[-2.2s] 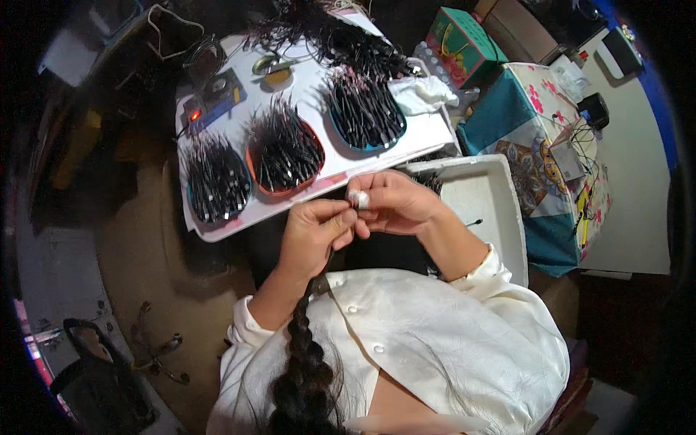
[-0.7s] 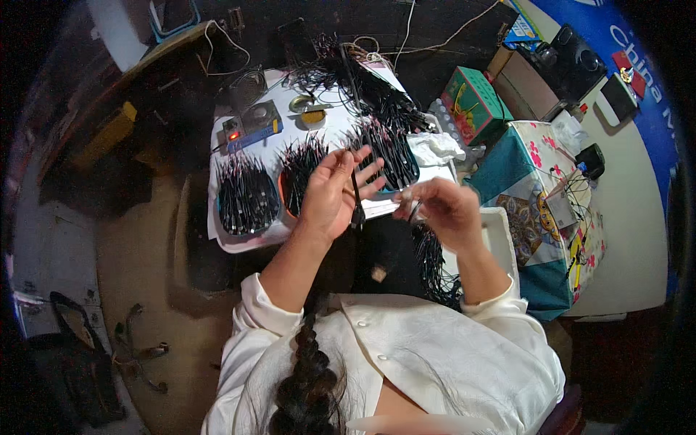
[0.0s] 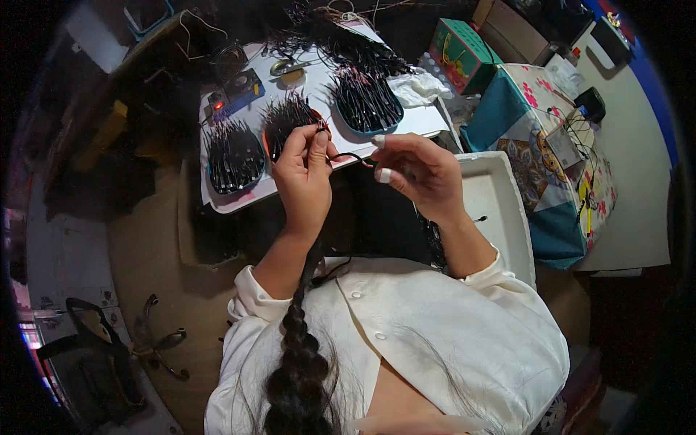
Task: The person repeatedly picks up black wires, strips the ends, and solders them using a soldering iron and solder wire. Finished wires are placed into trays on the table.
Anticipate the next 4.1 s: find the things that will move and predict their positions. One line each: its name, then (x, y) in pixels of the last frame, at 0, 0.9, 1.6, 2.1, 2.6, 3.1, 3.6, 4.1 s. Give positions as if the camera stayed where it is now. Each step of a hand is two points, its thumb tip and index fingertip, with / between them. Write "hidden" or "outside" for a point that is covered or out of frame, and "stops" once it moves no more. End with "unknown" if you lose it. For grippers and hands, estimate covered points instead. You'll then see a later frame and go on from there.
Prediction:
small bundle of black cables: (341, 157) (369, 162) (369, 187) (367, 209) (362, 208) (356, 198) (355, 199) (359, 206)
left hand: (323, 134)/(328, 134) (364, 163)/(372, 159) (364, 191)/(371, 186) (357, 210)/(369, 212) (355, 213)/(365, 204) (351, 206)/(356, 194) (351, 209)/(354, 194) (353, 213)/(362, 203)
right hand: (383, 174)/(382, 139) (385, 157)/(381, 147) (385, 181)/(381, 173) (384, 204)/(378, 201) (379, 201)/(371, 197) (368, 210)/(373, 202) (367, 206)/(366, 194) (374, 205)/(366, 194)

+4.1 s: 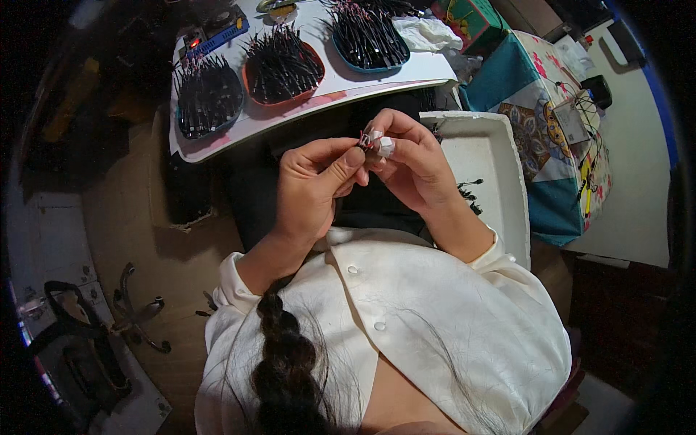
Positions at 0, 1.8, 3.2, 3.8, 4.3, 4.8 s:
small bundle of black cables: (363, 146) (355, 143) (360, 172) (356, 180) (356, 191) (350, 184)
left hand: (355, 153)/(366, 142) (350, 146)/(360, 152) (345, 186)/(347, 173) (347, 187)/(347, 178) (349, 199)/(356, 198) (342, 192)/(344, 181)
right hand: (383, 144)/(373, 131) (369, 128)/(360, 127) (374, 178)/(373, 175) (374, 180)/(374, 169) (382, 197)/(375, 179) (374, 183)/(368, 171)

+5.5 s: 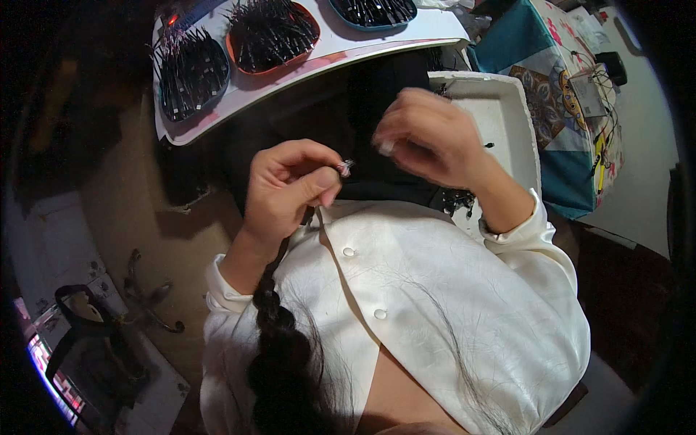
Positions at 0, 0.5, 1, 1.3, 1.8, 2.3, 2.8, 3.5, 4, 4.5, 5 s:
small bundle of black cables: (341, 170) (339, 175) (356, 182) (346, 180) (351, 180) (351, 180) (356, 172) (342, 130) (316, 116) (316, 82) outside
left hand: (334, 175)/(341, 164) (320, 176)/(334, 162) (346, 186)/(352, 174) (339, 187)/(345, 175) (342, 184)/(350, 177) (336, 176)/(353, 167) (346, 178)/(353, 164) (325, 148)/(329, 127) (305, 123)/(309, 109) (305, 78)/(310, 69) outside
right hand: (389, 140)/(384, 129) (363, 173)/(354, 154) (372, 174)/(368, 176) (373, 176)/(366, 162) (379, 177)/(370, 176) (369, 177)/(369, 166) (375, 176)/(374, 161) (359, 136)/(362, 118) (355, 102)/(348, 85) (347, 79)/(337, 62) (366, 105)/(354, 83)

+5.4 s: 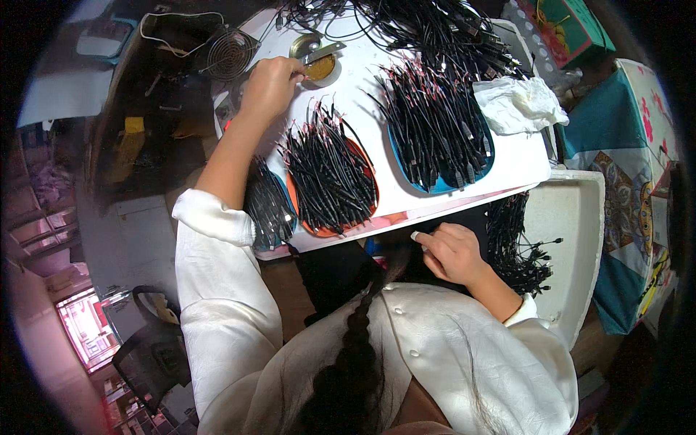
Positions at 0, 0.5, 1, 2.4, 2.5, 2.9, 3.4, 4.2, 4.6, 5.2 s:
small bundle of black cables: (302, 74) (302, 72) (306, 74) (239, 95) (240, 95) (240, 94) (232, 90) outside (592, 315) hidden
left hand: (297, 76)/(298, 69) (298, 72)/(302, 69) (299, 74)/(303, 71) (237, 95)/(232, 92) (237, 95)/(232, 92) (236, 94)/(233, 92) (230, 90)/(225, 89) unknown
right hand: (428, 250)/(419, 236) (428, 252)/(420, 237) (427, 252)/(419, 237) (429, 248)/(420, 232) (429, 248)/(420, 232) (428, 249)/(421, 232) (429, 244)/(421, 230) (419, 409)/(448, 396) (573, 332)/(569, 321) (533, 152)/(529, 143)

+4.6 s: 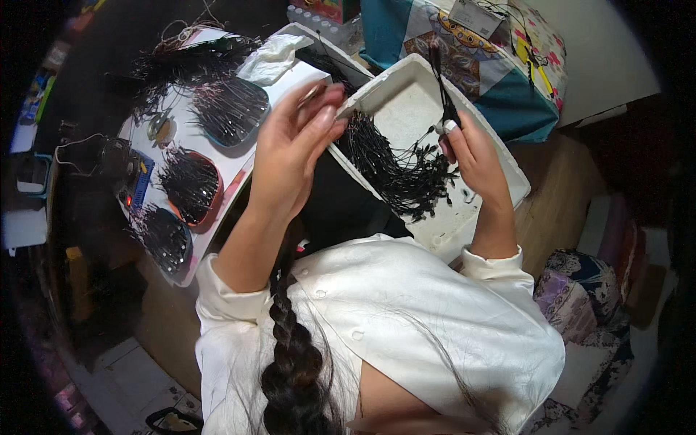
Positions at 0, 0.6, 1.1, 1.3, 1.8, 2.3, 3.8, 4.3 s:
flat metal scraper blade: (160, 127) (160, 127) (178, 116) (177, 116) (132, 136) (130, 150) (133, 144) (125, 137)
left hand: (326, 116)/(325, 93) (249, 253)/(252, 251) (245, 253)/(251, 253) (248, 251)/(253, 251) (251, 250)/(252, 248) (252, 250)/(255, 249) (257, 251)/(253, 247) (259, 251)/(257, 247)
right hand: (446, 129)/(439, 131) (286, 71)/(285, 70) (189, 99)/(192, 94) (190, 99)/(193, 95) (138, 113)/(140, 109) (129, 134)/(130, 129) (131, 125)/(133, 120) (131, 115)/(133, 111)

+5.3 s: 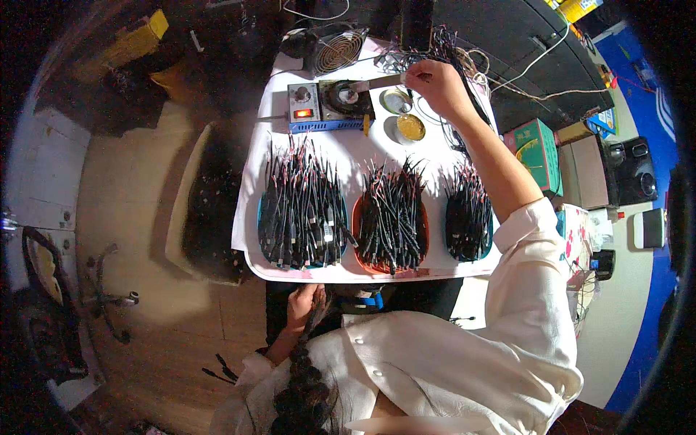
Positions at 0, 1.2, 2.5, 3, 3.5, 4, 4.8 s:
flat metal scraper blade: (382, 83) (390, 84) (374, 109) (381, 88) (371, 87) (379, 79) (388, 93)
right hand: (404, 78)/(409, 77) (415, 81)/(416, 81) (394, 130)/(390, 122) (403, 80)/(402, 86) (381, 79)/(385, 85) (397, 72)/(402, 76) (412, 89)/(412, 96)

